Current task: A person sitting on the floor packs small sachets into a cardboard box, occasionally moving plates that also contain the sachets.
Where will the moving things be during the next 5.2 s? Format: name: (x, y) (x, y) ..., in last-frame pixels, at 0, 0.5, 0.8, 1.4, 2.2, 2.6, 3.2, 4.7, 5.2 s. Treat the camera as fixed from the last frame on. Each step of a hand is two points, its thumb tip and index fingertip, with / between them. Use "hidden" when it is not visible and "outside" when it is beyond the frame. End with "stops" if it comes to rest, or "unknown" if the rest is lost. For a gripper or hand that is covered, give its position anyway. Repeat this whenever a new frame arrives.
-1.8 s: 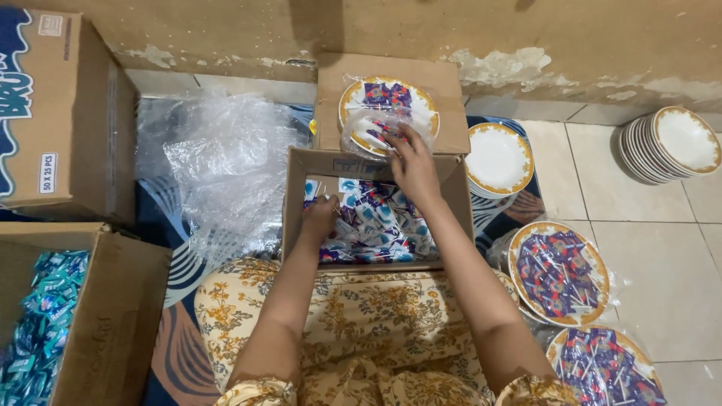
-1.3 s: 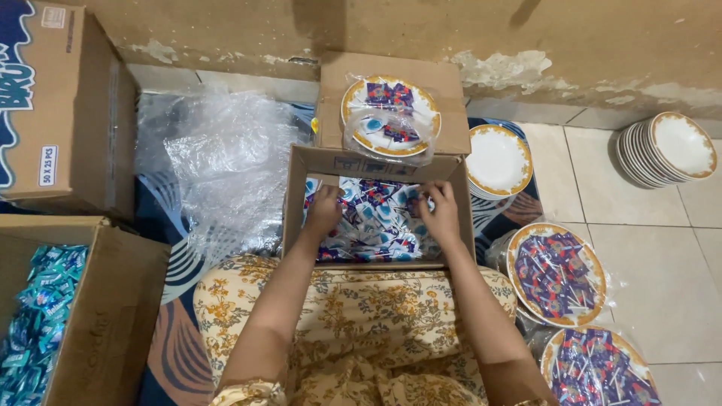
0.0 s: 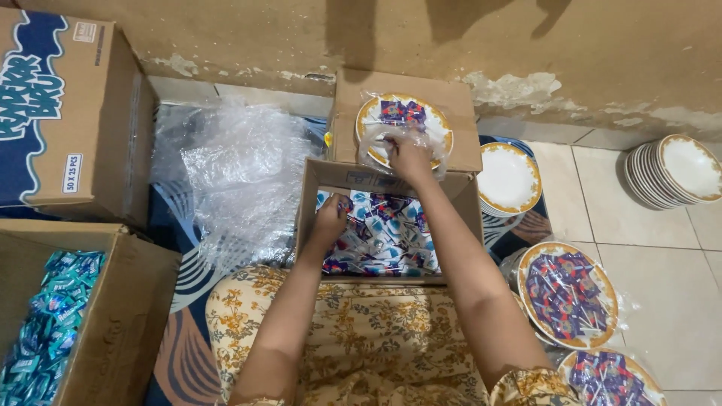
purple and white wrapped lollipop: (344, 205) (346, 205) (348, 204) (356, 194) hidden hidden hidden hidden hidden
left hand: (343, 210)/(346, 205) (341, 211)/(347, 203) (341, 213)/(346, 197) (347, 200)/(343, 184) (351, 211)/(355, 209) (349, 223)/(363, 194) (353, 211)/(350, 203) (399, 169)/(400, 153) (379, 240)/(379, 226)
right hand: (390, 152)/(388, 146) (399, 146)/(400, 146) (399, 161)/(385, 154) (433, 193)/(427, 184) (432, 232)/(429, 222) (423, 217)/(421, 199) (430, 211)/(430, 206) (433, 228)/(434, 222) (423, 237)/(420, 217)

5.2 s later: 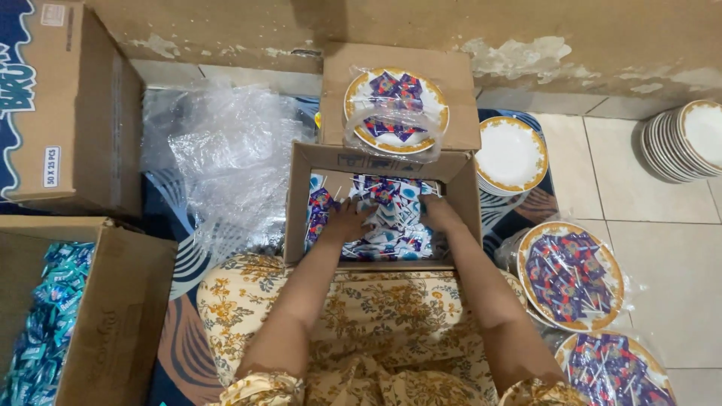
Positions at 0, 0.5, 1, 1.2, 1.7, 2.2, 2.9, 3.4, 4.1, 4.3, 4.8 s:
purple and white wrapped lollipop: hidden hidden (345, 203) (350, 204) (347, 206) (352, 192) (395, 140) hidden hidden hidden hidden
purple and white wrapped lollipop: hidden hidden hidden hidden hidden hidden hidden hidden (413, 202) (412, 206) (399, 179)
left hand: (375, 224)/(375, 209) (356, 207)/(359, 208) (339, 191)/(335, 185) (346, 190)/(343, 184) (344, 193)/(341, 180) (336, 190)/(335, 182) (327, 186)/(329, 182) (351, 203)/(361, 191) (346, 191)/(345, 186) (338, 183)/(335, 177) (332, 189)/(324, 175)
right hand: (421, 219)/(419, 199) (418, 206)/(419, 197) (405, 166)/(403, 154) (382, 199)/(386, 176) (408, 162)/(402, 153) (382, 133)/(396, 129) (394, 153)/(393, 143) (427, 206)/(425, 184) (411, 212)/(419, 208) (414, 201)/(421, 187) (408, 181)/(415, 158)

